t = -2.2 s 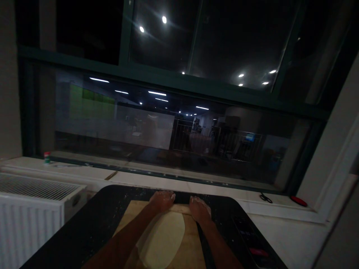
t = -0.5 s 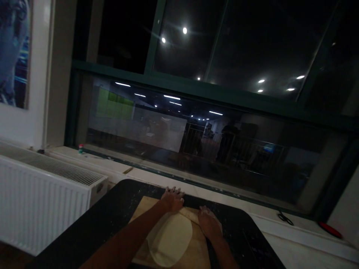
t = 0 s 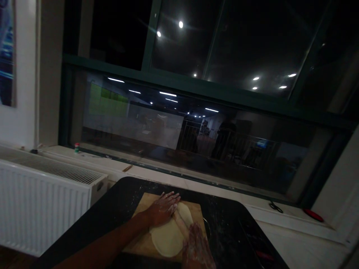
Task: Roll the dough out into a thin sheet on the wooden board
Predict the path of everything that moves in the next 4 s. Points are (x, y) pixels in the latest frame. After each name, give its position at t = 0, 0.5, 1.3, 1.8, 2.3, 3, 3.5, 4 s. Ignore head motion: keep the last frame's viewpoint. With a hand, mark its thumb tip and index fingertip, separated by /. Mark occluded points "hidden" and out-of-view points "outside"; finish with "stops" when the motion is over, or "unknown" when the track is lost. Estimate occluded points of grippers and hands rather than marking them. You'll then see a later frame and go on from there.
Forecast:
wooden rolling pin: (181, 223) (190, 216) (188, 216) (180, 215) (189, 207) (182, 233) (185, 222) (191, 213)
left hand: (174, 207)/(181, 199) (183, 200)/(188, 198) (182, 196)/(185, 189) (171, 203)/(178, 198) (182, 192)/(186, 188) (179, 203)/(184, 198) (183, 193)/(182, 196) (184, 191)/(186, 190)
right hand: (188, 241)/(189, 227) (206, 221)/(201, 212) (200, 222)/(198, 213) (192, 229)/(191, 217) (203, 203)/(202, 206) unknown

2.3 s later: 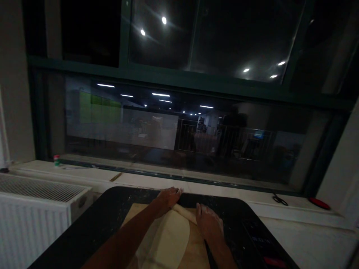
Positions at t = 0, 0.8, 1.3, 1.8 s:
wooden rolling pin: (186, 213) (176, 249) (182, 232) (188, 220)
left hand: (178, 197)/(182, 191) (172, 212)/(179, 204) (178, 199)/(177, 201) (179, 195)/(182, 194)

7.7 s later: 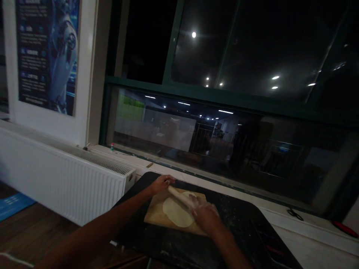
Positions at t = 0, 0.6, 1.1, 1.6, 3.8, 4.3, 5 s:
wooden rolling pin: (176, 214) (185, 216) (186, 230) (184, 206) (210, 197) (209, 198) (212, 197)
flat sheet of dough: (179, 210) (179, 210) (179, 210) (179, 210) (189, 212) (196, 206) (209, 195)
left hand: (173, 181)/(176, 181) (172, 203)/(176, 194) (173, 220)/(180, 207) (175, 186)/(175, 186) (182, 197)/(180, 197) unknown

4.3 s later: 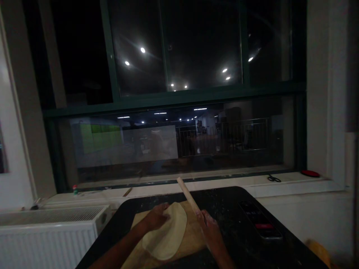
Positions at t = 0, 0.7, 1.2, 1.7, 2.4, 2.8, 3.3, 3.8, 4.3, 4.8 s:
wooden rolling pin: (191, 202) (194, 199) (193, 200) (182, 217) (182, 217) (182, 230) (182, 224) (180, 216) (183, 233) (175, 208)
flat sheet of dough: (166, 222) (167, 206) (159, 227) (154, 222) stops
right hand: (199, 211)/(198, 220) (201, 210)/(199, 217) (200, 210)/(199, 219) (192, 220)/(195, 224) (187, 204)/(185, 201) (193, 225)/(190, 217) (189, 212)/(186, 207) (182, 201)/(179, 198) (195, 228)/(191, 217) (174, 191)/(176, 189)

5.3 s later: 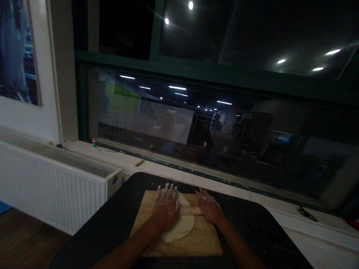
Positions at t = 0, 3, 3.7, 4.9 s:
wooden rolling pin: (188, 211) (189, 235) (192, 219) (177, 219)
left hand: (177, 201)/(177, 189) (171, 237)/(181, 221) (180, 211)/(187, 201) (165, 209)/(170, 195)
right hand: (198, 199)/(195, 193) (204, 244)/(200, 228) (205, 219)/(199, 208) (191, 209)/(188, 198)

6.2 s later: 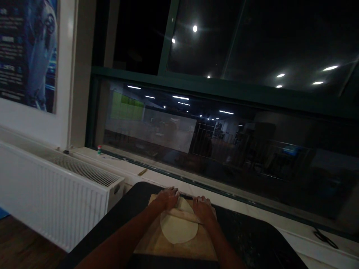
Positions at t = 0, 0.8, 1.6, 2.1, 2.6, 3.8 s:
wooden rolling pin: (183, 215) (184, 224) (195, 226) (208, 218) (210, 218) (231, 219)
left hand: (174, 202)/(180, 193) (175, 207)/(178, 195) (154, 217)/(160, 209) unknown
right hand: (197, 202)/(195, 201) (196, 216)/(194, 208) (205, 249)/(206, 237) (207, 245)/(209, 232) (209, 244)/(209, 231) (232, 237)/(224, 234)

